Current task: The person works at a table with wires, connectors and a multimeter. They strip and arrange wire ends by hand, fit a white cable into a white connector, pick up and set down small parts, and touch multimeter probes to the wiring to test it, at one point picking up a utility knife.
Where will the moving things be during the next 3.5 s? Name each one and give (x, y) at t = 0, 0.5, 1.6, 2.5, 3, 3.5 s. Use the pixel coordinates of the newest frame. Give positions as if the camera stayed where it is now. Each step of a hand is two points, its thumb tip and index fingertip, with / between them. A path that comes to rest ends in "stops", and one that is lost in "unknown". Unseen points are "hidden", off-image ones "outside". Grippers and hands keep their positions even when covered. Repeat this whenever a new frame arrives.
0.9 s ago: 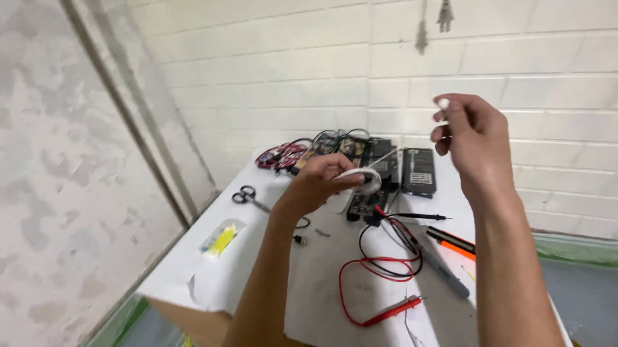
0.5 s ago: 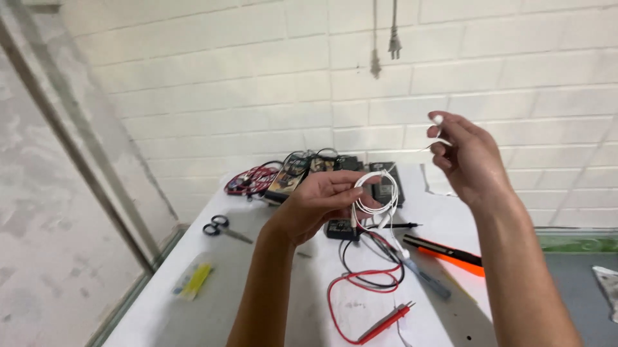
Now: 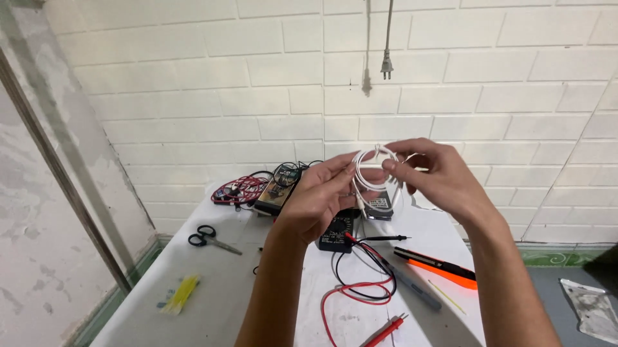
coiled white cable: (377, 172) (365, 170) (394, 170) (359, 206) (310, 186) (361, 169)
orange and black utility knife: (437, 268) (437, 268) (437, 268) (437, 268) (446, 271) (477, 192)
left hand: (352, 165)/(369, 157) (341, 162)/(352, 150) (379, 170)/(381, 168) (350, 201)/(349, 185) (305, 192)/(309, 176) (353, 179)/(354, 158)
right hand: (389, 169)/(387, 154) (393, 178)/(391, 188) (401, 151)/(393, 156) (362, 190)/(357, 199) (430, 273)/(435, 257) (467, 184)/(454, 178)

